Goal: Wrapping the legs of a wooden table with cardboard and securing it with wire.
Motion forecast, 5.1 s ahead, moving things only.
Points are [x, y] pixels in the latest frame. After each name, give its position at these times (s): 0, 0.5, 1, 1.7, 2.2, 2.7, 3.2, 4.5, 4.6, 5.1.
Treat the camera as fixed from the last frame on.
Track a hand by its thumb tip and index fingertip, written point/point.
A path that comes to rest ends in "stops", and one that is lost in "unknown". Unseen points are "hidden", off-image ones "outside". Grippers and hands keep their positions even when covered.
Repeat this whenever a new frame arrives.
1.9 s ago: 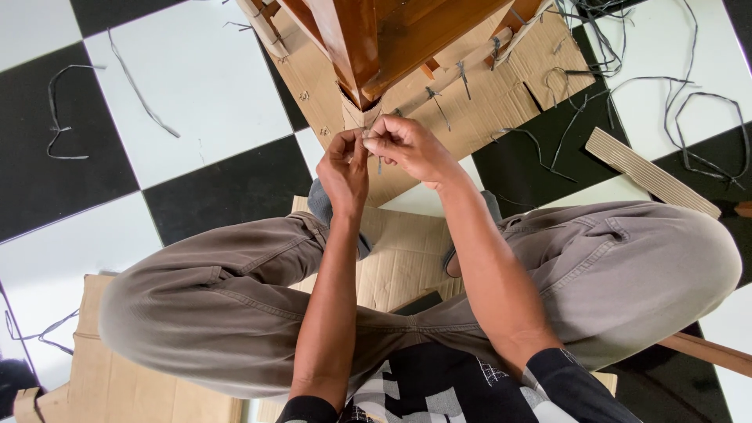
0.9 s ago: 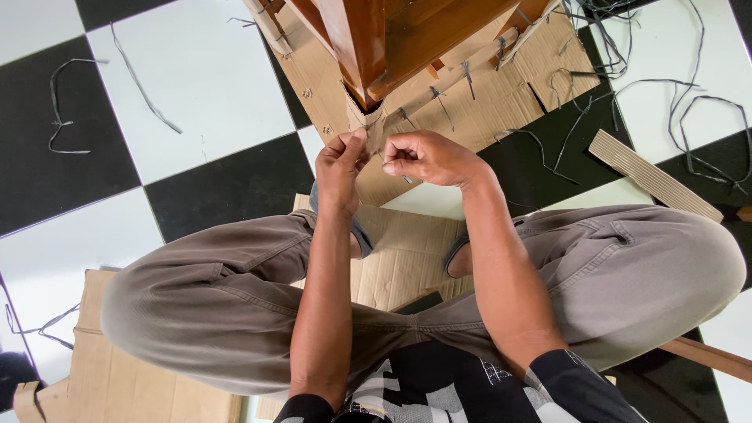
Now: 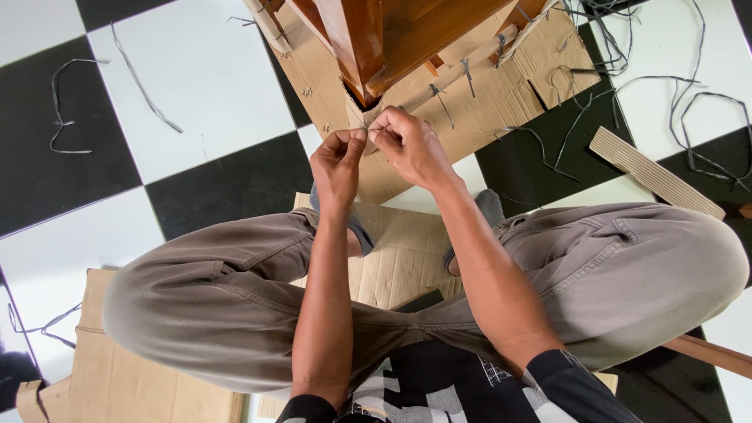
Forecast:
left hand: [365, 132]/[365, 144] [361, 130]/[360, 142] [342, 121]/[356, 123] [360, 121]/[364, 129] [361, 137]/[365, 125] [372, 137]/[369, 137] [335, 134]/[352, 132] [366, 138]/[368, 130] [366, 140]/[369, 130] [357, 131]/[359, 132]

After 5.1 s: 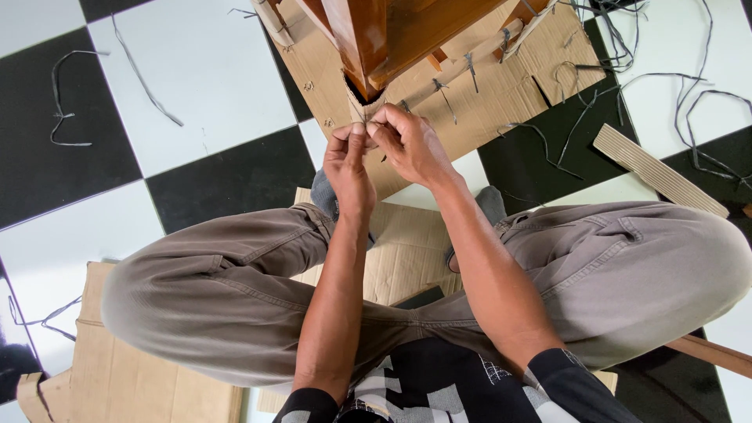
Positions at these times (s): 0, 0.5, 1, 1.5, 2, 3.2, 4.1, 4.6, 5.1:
left hand: [358, 127]/[361, 129] [346, 116]/[348, 119] [348, 120]/[350, 123] [350, 122]/[351, 121] [337, 105]/[338, 112] [350, 124]/[351, 128] [383, 134]/[379, 132] [374, 135]/[363, 125] [359, 124]/[362, 127]
right hand: [372, 129]/[373, 134] [375, 117]/[385, 95] [381, 113]/[392, 80] [387, 114]/[384, 87] [383, 120]/[378, 113] [388, 124]/[385, 129] [377, 117]/[378, 117] [371, 122]/[369, 121] [374, 124]/[367, 124]

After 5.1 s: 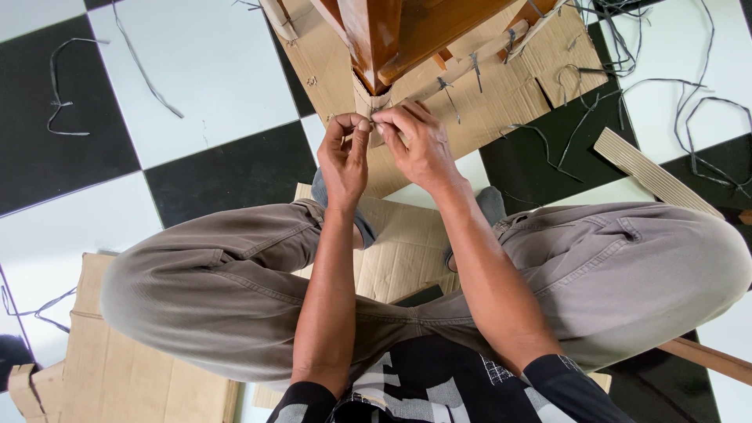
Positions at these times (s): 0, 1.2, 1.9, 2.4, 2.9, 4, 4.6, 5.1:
grey wire tie: [372, 120] [377, 115] [375, 107] [373, 108] [375, 106] [371, 110] [383, 99] [383, 99]
left hand: [364, 121]/[367, 124] [370, 116]/[375, 116] [371, 111]/[374, 116] [366, 112]/[369, 120] [368, 118]/[369, 117] [345, 88]/[352, 98] [394, 153]/[395, 163] [430, 185]/[429, 188]
right hand: [380, 122]/[373, 121] [382, 118]/[380, 117] [382, 117]/[383, 112] [383, 120]/[375, 115] [376, 124]/[371, 121] [394, 135]/[392, 137] [420, 160]/[421, 155] [454, 145]/[460, 138]

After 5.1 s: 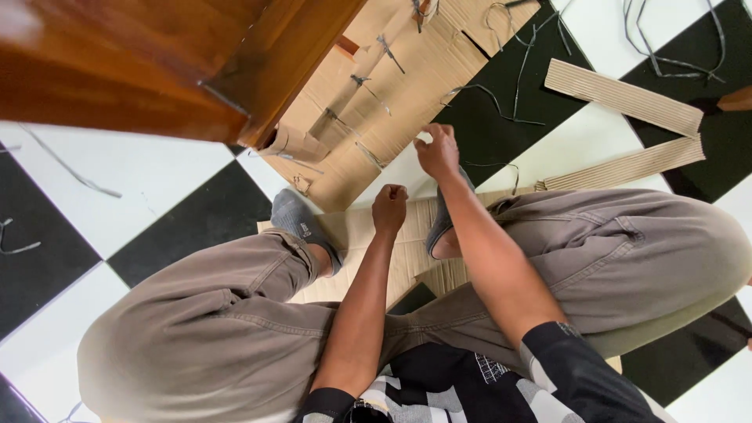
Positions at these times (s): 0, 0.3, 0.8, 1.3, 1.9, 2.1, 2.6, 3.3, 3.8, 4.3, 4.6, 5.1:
grey wire tie: [497, 106] [502, 93] [438, 95] [400, 113] [401, 123] [392, 137] [391, 151] [360, 99] [329, 121] [325, 124] [277, 146] [302, 155]
left hand: [403, 189]/[403, 191] [403, 192]/[403, 195] [385, 169]/[383, 170] [371, 172]/[370, 176] [368, 177]/[369, 177] [370, 175]/[372, 178] [375, 175]/[374, 177] [329, 164]/[326, 161] [285, 111]/[299, 118] [289, 117]/[289, 112] [278, 142]/[282, 144] [304, 148]/[305, 150]
right hand: [416, 143]/[422, 133] [430, 126]/[436, 108] [403, 147]/[405, 139] [383, 176]/[381, 180] [388, 167]/[379, 156] [387, 176]/[377, 172] [385, 170]/[384, 171] [369, 112]/[366, 117] [333, 120]/[331, 126] [327, 122]/[323, 129] [330, 123]/[332, 130] [336, 137]/[338, 141]

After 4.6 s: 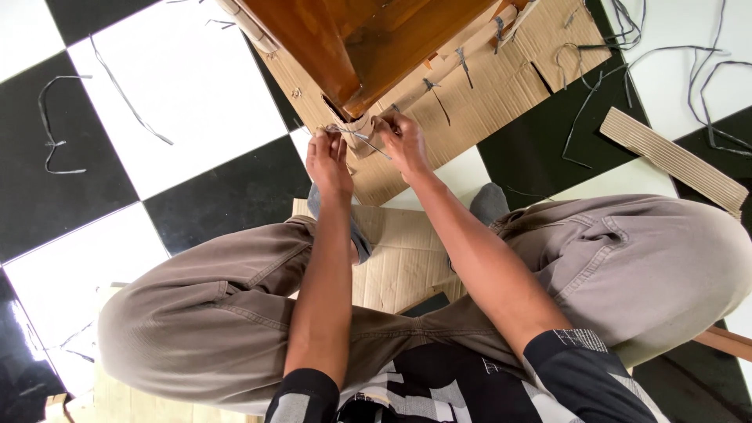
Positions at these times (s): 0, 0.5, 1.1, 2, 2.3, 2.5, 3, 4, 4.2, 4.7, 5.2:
grey wire tie: [331, 130] [355, 140] [356, 147] [358, 143] [359, 153] [357, 155] [360, 148] [357, 143] stops
left hand: [321, 131]/[324, 134] [346, 140]/[346, 142] [352, 144]/[350, 145] [351, 138]/[351, 141] [355, 148]/[353, 150] [359, 149]/[358, 149] [359, 151]/[358, 153] [358, 154]/[358, 151] [356, 156]/[356, 151] [356, 148]/[355, 150] [353, 141]/[355, 143]
right hand: [374, 120]/[374, 128] [377, 134]/[378, 138] [369, 150]/[365, 151] [365, 159]/[364, 160] [362, 170]/[361, 168] [366, 175]/[362, 171] [364, 151]/[370, 157] [359, 150]/[359, 150] [362, 148]/[356, 148] [363, 147]/[360, 147] [364, 145]/[364, 145]

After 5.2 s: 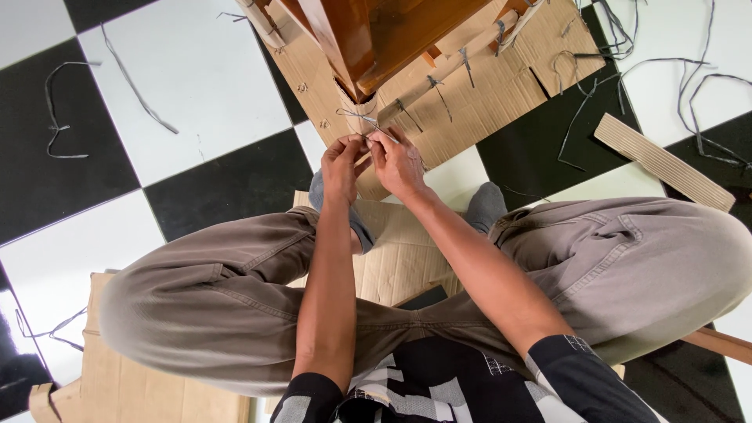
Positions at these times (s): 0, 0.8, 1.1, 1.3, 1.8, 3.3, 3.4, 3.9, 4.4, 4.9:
grey wire tie: [364, 137] [364, 140] [362, 136] [362, 140] [364, 141] [368, 146] [371, 148] [372, 150] [367, 147] [373, 149]
left hand: [359, 139]/[360, 141] [363, 142]/[363, 142] [362, 142]/[362, 142] [358, 141]/[359, 140] [364, 141]/[361, 142] [347, 138]/[346, 140] [357, 142]/[355, 144] [364, 147]/[363, 147] [369, 150]/[366, 148] [376, 155]/[371, 151]
right hand: [369, 143]/[370, 143] [375, 142]/[370, 138] [374, 145]/[364, 139] [372, 148]/[365, 142] [372, 147]/[366, 145] [385, 156]/[382, 156] [384, 159]/[382, 159] [380, 160]/[376, 157] [367, 141]/[369, 149] [368, 143]/[373, 146]

